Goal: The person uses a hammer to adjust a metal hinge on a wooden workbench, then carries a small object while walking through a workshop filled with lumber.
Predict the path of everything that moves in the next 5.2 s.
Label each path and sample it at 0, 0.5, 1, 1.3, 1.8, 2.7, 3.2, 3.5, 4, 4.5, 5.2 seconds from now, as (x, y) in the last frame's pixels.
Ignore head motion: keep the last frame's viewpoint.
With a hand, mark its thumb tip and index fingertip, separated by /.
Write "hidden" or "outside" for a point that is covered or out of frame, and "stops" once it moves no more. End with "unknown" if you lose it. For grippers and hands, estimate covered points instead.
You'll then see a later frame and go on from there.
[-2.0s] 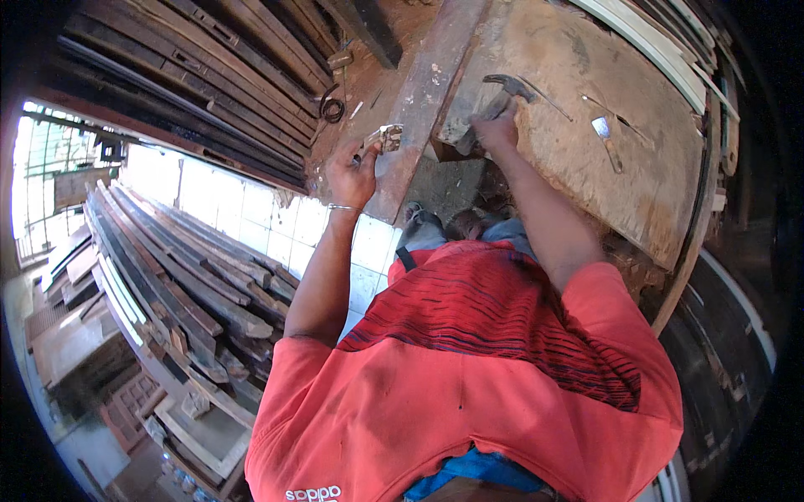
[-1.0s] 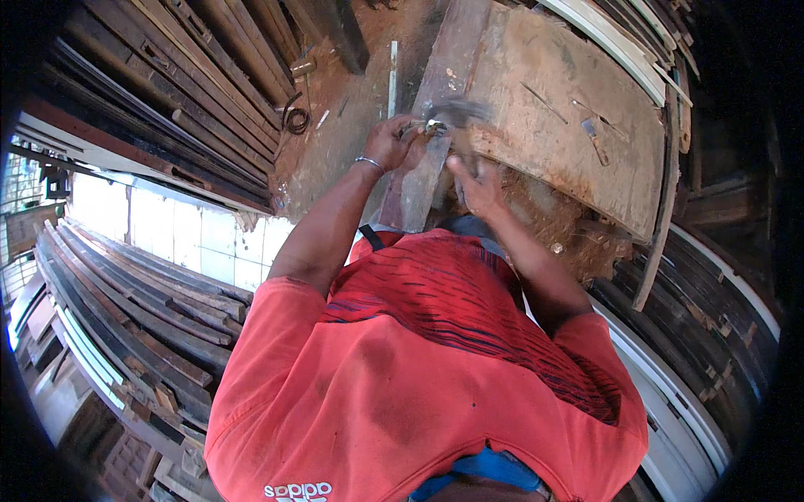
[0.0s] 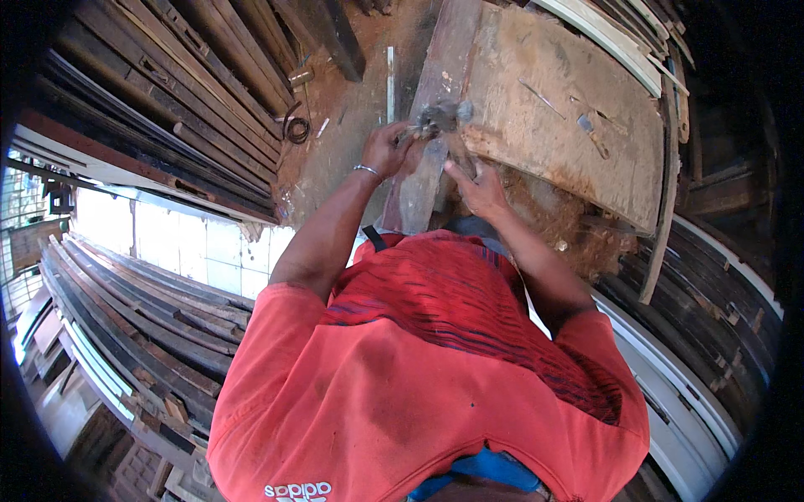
claw hammer with wooden handle: (454, 141) (468, 142) (471, 140) (491, 111) (481, 86) (504, 77) (501, 98) (523, 121) (478, 136) (453, 134) (456, 130)
bent shiny metal hinge: (421, 131) (423, 122) (422, 125) (422, 128) (424, 125) (422, 126) (424, 132) (411, 111) (416, 126) stops
left hand: (415, 137)/(410, 128) (410, 135)/(409, 127) (413, 139)/(409, 128) (410, 142)/(412, 132) (400, 150)/(407, 131) (364, 128)/(372, 112) (419, 148)/(416, 131) (407, 123)/(403, 109) (409, 133)/(412, 125) (405, 138)/(407, 129) (407, 139)/(408, 127)
right hand: (454, 163)/(458, 157) (457, 169)/(458, 169) (453, 160)/(454, 150) (451, 152)/(457, 141) (429, 148)/(434, 107) (449, 151)/(439, 128) (459, 163)/(458, 136) (481, 151)/(484, 142) (459, 170)/(464, 173) (444, 163)/(453, 159) (449, 163)/(455, 151)

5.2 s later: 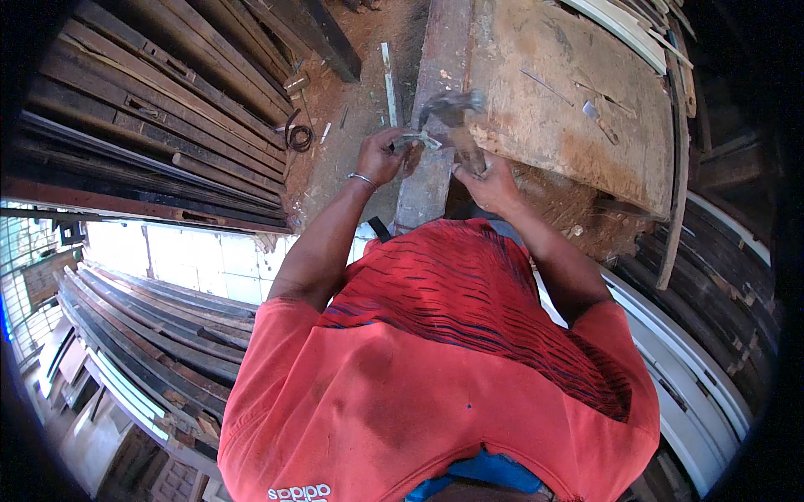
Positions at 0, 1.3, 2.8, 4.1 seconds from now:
claw hammer with wooden handle: (461, 136) (539, 121) stops
bent shiny metal hinge: (420, 139) (417, 152) (393, 134) (390, 124)
left hand: (412, 148)/(411, 135) (397, 157)/(399, 139) (370, 147)/(390, 152) (384, 163)/(383, 140)
right hand: (457, 171)/(463, 157) (429, 171)/(427, 134) (452, 173)/(439, 167) (426, 156)/(430, 124)

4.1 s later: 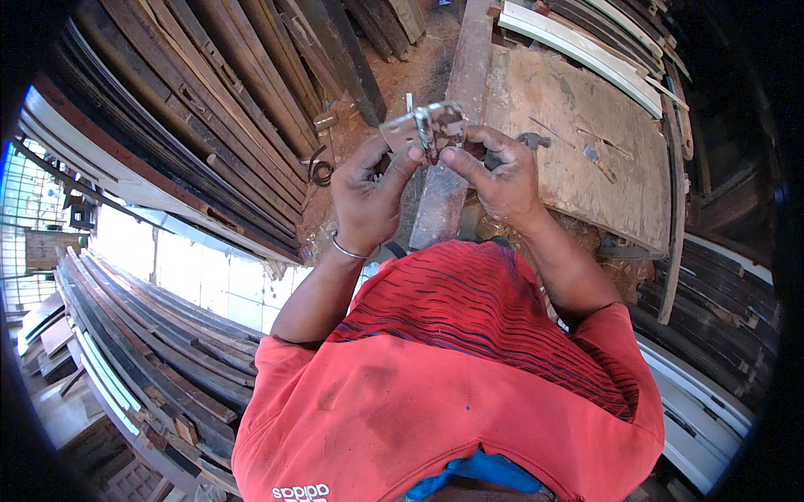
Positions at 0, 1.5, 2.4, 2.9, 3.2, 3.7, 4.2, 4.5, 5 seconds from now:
bent shiny metal hinge: (423, 128) (415, 150) (409, 158) (409, 151) (409, 150) (407, 150) (411, 140) (417, 143) (449, 141)
left hand: (417, 154)/(417, 139) (410, 162)/(409, 148) (401, 163)/(404, 152) (405, 164)/(404, 154) (403, 160)/(403, 152) (403, 159)/(407, 152) (404, 159)/(402, 145) (409, 159)/(404, 143) (420, 167)/(422, 159)
right hand: (449, 157)/(453, 135) (430, 174)/(439, 158) (443, 148)/(434, 133) (439, 150)/(440, 135) (441, 142)/(439, 133) (441, 144)/(439, 134) (447, 156)/(449, 139) (450, 161)/(453, 144) (455, 166)/(455, 147)

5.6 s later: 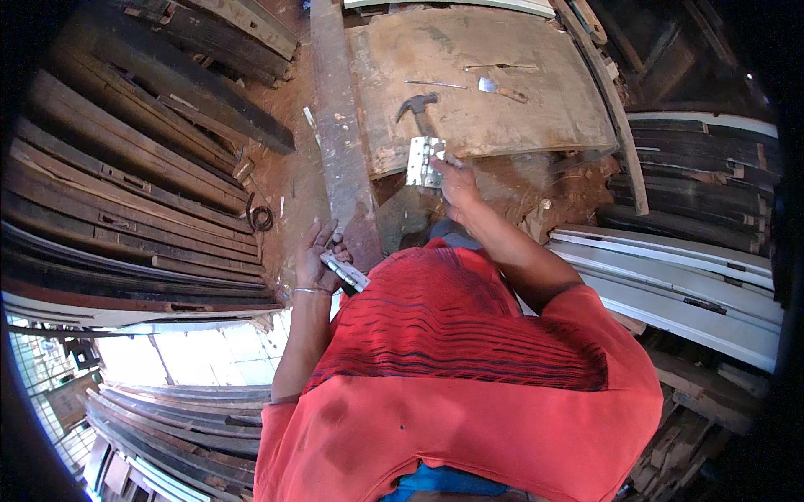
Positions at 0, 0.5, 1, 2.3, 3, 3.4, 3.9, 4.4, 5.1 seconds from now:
bent shiny metal hinge: (426, 162) (477, 128) (480, 122) stops
flat shiny metal hinge: (344, 271) (395, 252) (427, 213) (491, 294) (505, 382) (463, 350) (412, 326) (412, 341) (439, 342)
left hand: (317, 219)/(337, 221) (384, 224)/(387, 216) (414, 190)/(421, 192) (501, 287)/(498, 279) (511, 382)/(505, 381) (465, 353)/(457, 350) (416, 324)/(411, 324) (414, 339)/(412, 339) (444, 337)/(438, 338)
right hand: (431, 159)/(426, 158) (482, 129)/(479, 129) (490, 131)/(490, 130) (480, 303)/(480, 303) (498, 390)/(495, 381) (479, 381)/(472, 380) (494, 367)/(492, 369) (511, 363)/(511, 365) (526, 389)/(527, 385)

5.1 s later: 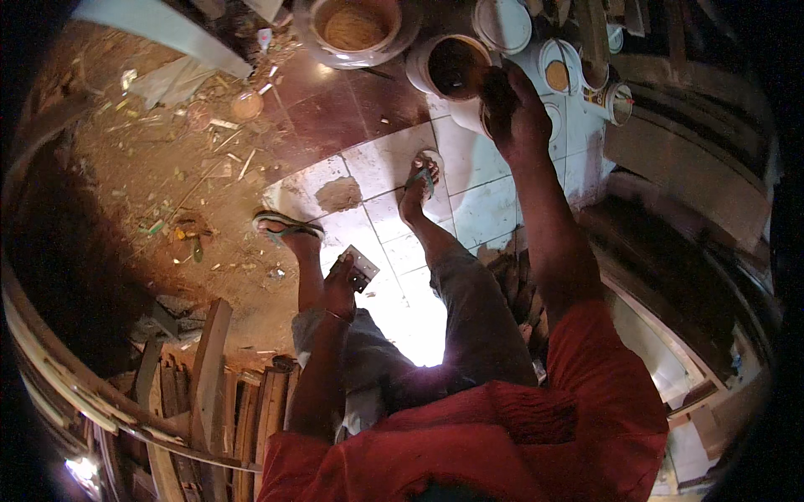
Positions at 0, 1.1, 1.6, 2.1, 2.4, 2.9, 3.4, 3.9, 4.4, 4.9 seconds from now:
claw hammer with wooden handle: (133, 421) (133, 421) (133, 421) (133, 421) (133, 421) (133, 421) (133, 421) (139, 417) (100, 415) hidden
bent shiny metal hinge: (89, 394) (89, 394) (89, 394) (89, 394) (89, 394) (87, 378) (92, 419) (131, 487) (129, 490) (59, 386)
flat shiny metal hinge: (358, 269) (171, 439) (109, 417) (110, 415) (104, 413) stops
long dark nails: (495, 85) hidden hidden (49, 377) (76, 394) (155, 420) (122, 431) (149, 494) (144, 495) hidden
left hand: (349, 260)/(355, 257) (164, 435)/(162, 428) (108, 420)/(103, 410) (109, 416)/(108, 411) (113, 402)/(118, 390) (145, 418)/(148, 411) (107, 431)/(113, 420) (134, 484)/(140, 483) (131, 487)/(134, 485) (59, 379)/(62, 380)

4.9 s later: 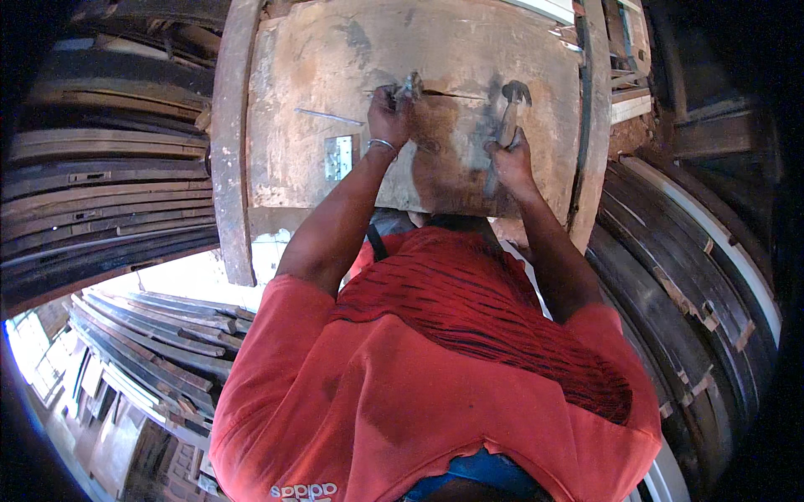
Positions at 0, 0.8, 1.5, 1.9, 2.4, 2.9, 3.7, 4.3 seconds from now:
claw hammer with wooden handle: (509, 123) (499, 134) (453, 128) (382, 139) (344, 137) (321, 122) (389, 119) (437, 103)
bent shiny metal hinge: (408, 89) (416, 88) (253, 155) (254, 141) (252, 145) (291, 146) (365, 130) (395, 109)
left hand: (412, 96)/(405, 92) (414, 95)/(405, 88) (256, 162)/(250, 160) (254, 149)/(249, 145) (252, 156)/(248, 152) (284, 156)/(284, 149) (350, 138)/(345, 135) (386, 109)/(390, 98)
right hand: (487, 144)/(497, 132) (485, 159)/(495, 147) (445, 151)/(450, 148) (378, 164)/(385, 159) (343, 166)/(354, 161) (315, 156)/(324, 135) (370, 147)/(383, 135) (411, 127)/(424, 117)

